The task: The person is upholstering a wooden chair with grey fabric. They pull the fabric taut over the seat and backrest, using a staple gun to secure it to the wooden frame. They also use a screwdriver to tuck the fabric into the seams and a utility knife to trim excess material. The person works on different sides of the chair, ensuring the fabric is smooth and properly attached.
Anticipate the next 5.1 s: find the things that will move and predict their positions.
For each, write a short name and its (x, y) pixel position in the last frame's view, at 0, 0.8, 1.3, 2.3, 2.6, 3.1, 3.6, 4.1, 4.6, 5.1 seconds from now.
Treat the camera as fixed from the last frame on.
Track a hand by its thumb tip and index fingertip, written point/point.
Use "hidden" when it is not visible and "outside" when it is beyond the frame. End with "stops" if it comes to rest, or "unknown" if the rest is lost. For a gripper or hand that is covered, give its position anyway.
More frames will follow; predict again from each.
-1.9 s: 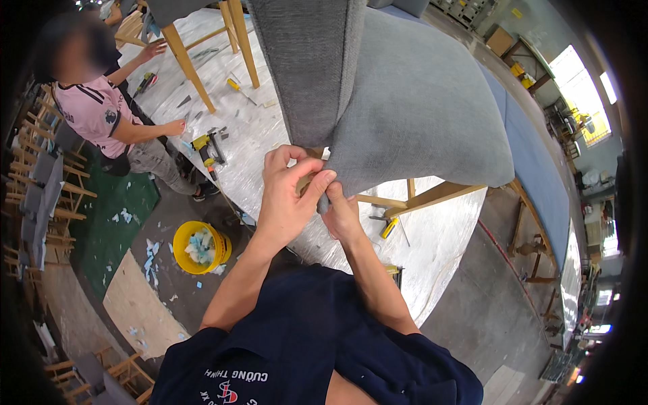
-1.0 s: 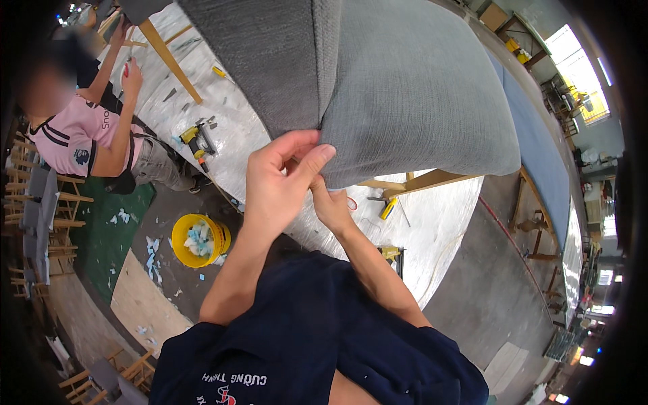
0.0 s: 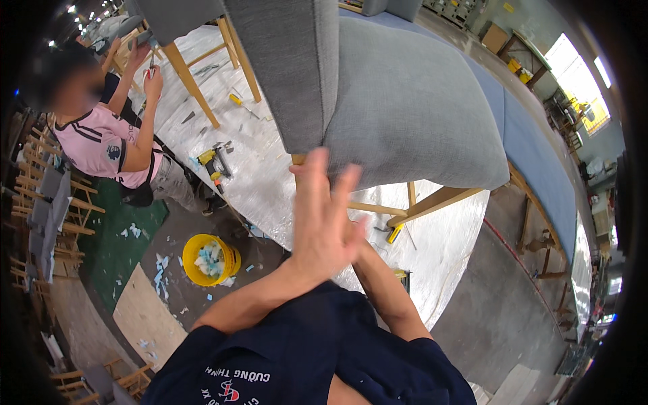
wooden chair with grey fabric cover: (385, 116) (384, 116) (376, 134) (387, 118) (378, 89) (376, 70) (369, 57) (368, 61) (374, 87) (371, 126)
left hand: (367, 218)/(356, 169) (400, 167)/(412, 127) (338, 175)/(277, 112) (322, 154)/(289, 115) (339, 130)/(305, 91) (345, 115)/(335, 68) (323, 83)/(279, 18) (324, 80)/(299, 20) (333, 120)/(269, 77) (317, 172)/(266, 149)
right hand: (312, 179)/(302, 170) (319, 177)/(321, 165) (313, 186)/(302, 184) (321, 151)/(323, 137) (323, 112)/(318, 109) (319, 92)/(315, 91) (320, 86)/(317, 83) (317, 84)/(315, 80) (311, 125)/(311, 119) (304, 181)/(303, 175)

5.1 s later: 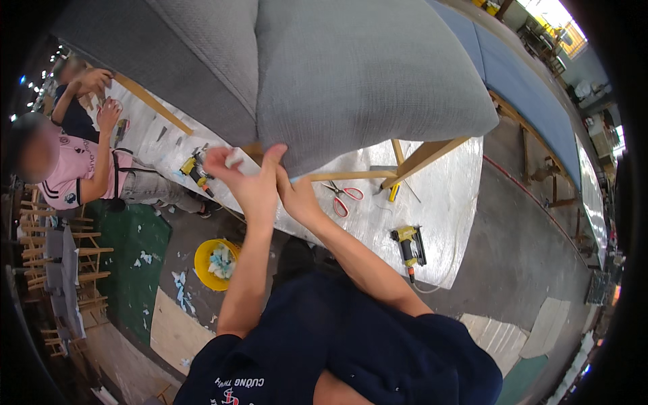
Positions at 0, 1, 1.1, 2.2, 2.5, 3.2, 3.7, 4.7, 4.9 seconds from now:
wooden chair with grey fabric cover: (329, 86) (330, 91) (330, 91) (332, 84) (329, 82) (335, 83) (344, 98) (322, 32) (315, 17)
left hand: (282, 151)/(224, 143) (258, 154)/(282, 145) (260, 153)/(283, 143) (284, 162)/(277, 159) (282, 163)/(272, 151) (256, 157)/(224, 135) (297, 142)/(228, 110) (256, 70)/(214, 58) (320, 33)/outside
right hand: (274, 165)/(273, 158) (301, 173)/(297, 158) (301, 174)/(297, 159) (290, 169)/(285, 151) (286, 171)/(282, 167) (282, 163)/(276, 171) (286, 166)/(282, 155) (276, 66)/(269, 77) (277, 58)/(272, 72)

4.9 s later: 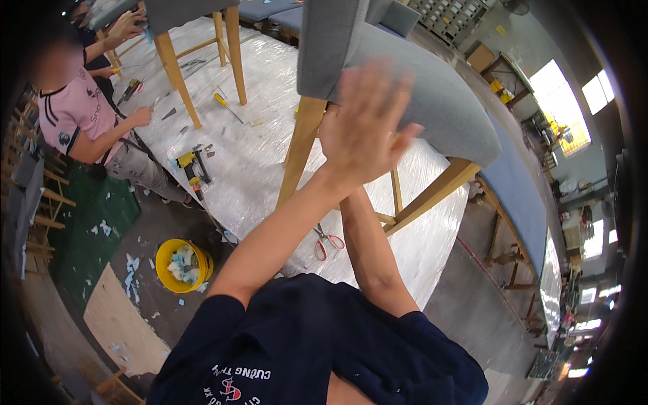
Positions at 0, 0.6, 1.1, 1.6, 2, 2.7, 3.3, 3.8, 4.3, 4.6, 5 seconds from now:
wooden chair with grey fabric cover: (390, 91) (378, 79) (377, 80) (378, 90) (403, 111) (378, 88) (387, 87) (389, 86) (395, 86) (389, 85) (369, 118)
yellow and black pneumatic staple gun: (372, 300) (372, 300) (372, 300) (372, 300) (372, 300) (380, 299) (385, 194) (375, 138) (362, 157) (363, 154) (373, 251)
left hand: (399, 117)/(379, 63) (321, 126)/(320, 87) (337, 93)/(333, 20) (323, 102)/(318, 36) (329, 93)/(321, 37) (318, 81)/(318, 29) (320, 85)/(327, 38) (316, 96)/(330, 54) (332, 98)/(286, 62) (327, 97)/(285, 64) (306, 134)/(250, 88)
right hand: (331, 105)/(319, 113) (322, 83)/(310, 98) (319, 90)/(310, 91) (314, 103)/(313, 93) (334, 224)/(328, 224) (390, 291)/(384, 283) (355, 188)/(366, 176) (337, 139)/(344, 119) (326, 149)/(333, 139) (323, 146)/(331, 134) (347, 238)/(362, 223)

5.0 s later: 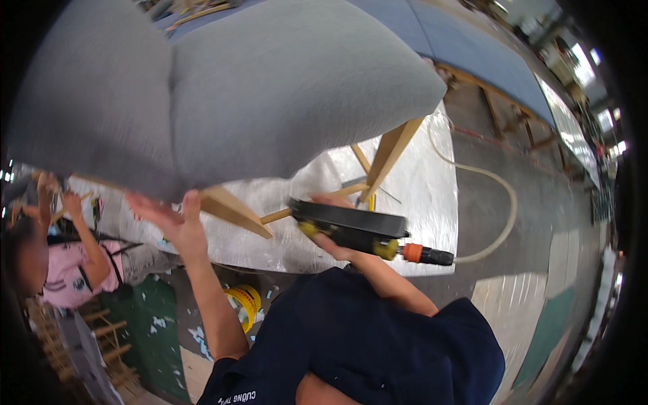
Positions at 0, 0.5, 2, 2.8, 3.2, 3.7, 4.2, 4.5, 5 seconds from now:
wooden chair with grey fabric cover: (248, 111) (249, 147) (303, 129) (320, 138) (309, 135) (327, 131) (304, 129) (299, 131) (296, 128)
yellow and black pneumatic staple gun: (349, 229) (403, 250) stops
long screwdriver with yellow and blue handle: (372, 201) (372, 201) (273, 398) (236, 304) (248, 390) (243, 302) (297, 369) (291, 357) (296, 357)
left hand: (195, 185)/(134, 181) (211, 233)/(192, 219) (246, 222)/(246, 215) (249, 220)/(246, 214) (247, 219)/(241, 209) (257, 219)/(250, 202) (251, 219)/(246, 198) (245, 223)/(240, 201) (246, 220)/(242, 199)
right hand: (317, 231)/(323, 207) (373, 224)/(370, 230) (250, 394)/(274, 390) (212, 334)/(235, 313) (231, 369)/(251, 364) (236, 346)/(262, 335) (266, 342)/(288, 334) (261, 335)/(288, 331) (263, 350)/(295, 335)

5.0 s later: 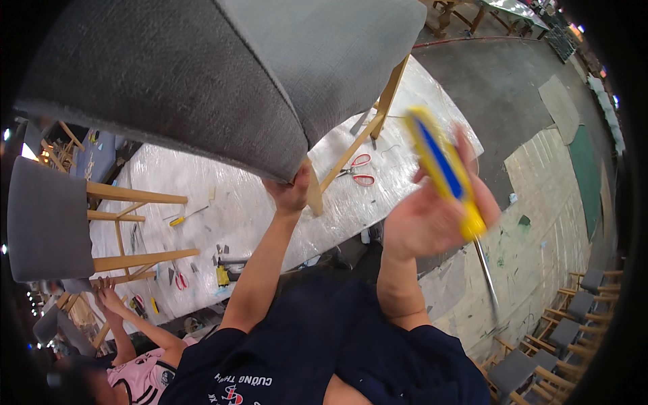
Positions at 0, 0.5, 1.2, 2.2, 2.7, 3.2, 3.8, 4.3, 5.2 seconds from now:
wooden chair with grey fabric cover: (299, 76) (300, 74) (309, 69) (283, 91) (285, 95) (285, 89) stops
long screwdriver with yellow and blue handle: (461, 208) (390, 181) (418, 202) (404, 197) (421, 161) (437, 143) (448, 129) (459, 114) (445, 47)
tuft of white stuffing: hidden hidden hidden hidden hidden hidden hidden (372, 143) (376, 189)
left hand: (307, 166)/(291, 153) (303, 162)/(292, 152) (309, 166)/(297, 154) (309, 197)/(293, 175) (310, 170)/(263, 183) (341, 66)/(342, 67) (340, 73)/(341, 73) (366, 141)/(364, 139) (373, 176)/(364, 174)
right hand: (437, 210)/(448, 170) (388, 189)/(406, 149) (372, 181)/(403, 155) (363, 195)/(380, 161) (413, 163)/(412, 162) (443, 150)/(441, 149) (446, 142)/(447, 144) (445, 115)/(447, 120) (422, 57)/(419, 55)

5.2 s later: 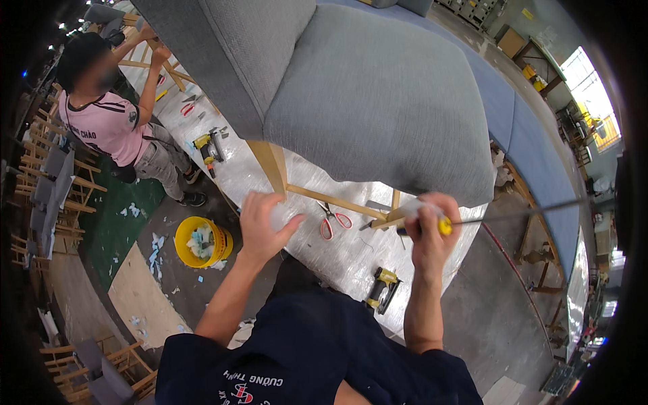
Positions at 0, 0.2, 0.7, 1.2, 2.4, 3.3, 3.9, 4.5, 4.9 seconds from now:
wooden chair with grey fabric cover: (354, 116) (353, 101) (360, 45) (361, 21) (357, 23) (356, 43) (362, 60) (358, 63) (366, 68)
long screwdriver with yellow and blue handle: (448, 225) (443, 186) (416, 82) (338, 37) (337, 89) (369, 84) (352, 117) (362, 113) (355, 130)
tuft of white stuffing: (279, 215) (286, 149) hidden hidden hidden (266, 23) (263, 34) (260, 47) hidden
tuft of white stuffing: (413, 210) (409, 161) (387, 43) hidden hidden hidden hidden hidden hidden
left hand: (294, 210)/(285, 198) (310, 148)/(307, 147) (309, 50)/(307, 48) (318, 7)/(315, 12) (319, 18)/(315, 18) (261, 0)/outside (278, 23)/(252, 4) (287, 38)/(250, 6) (286, 40)/(252, 14)
right hand: (420, 205)/(421, 201) (417, 159)/(415, 153) (394, 61)/(390, 47) (322, 24)/(325, 27) (335, 91)/(336, 75) (367, 88)/(367, 80) (344, 118)/(344, 111) (354, 116)/(356, 112) (344, 132)/(344, 127)

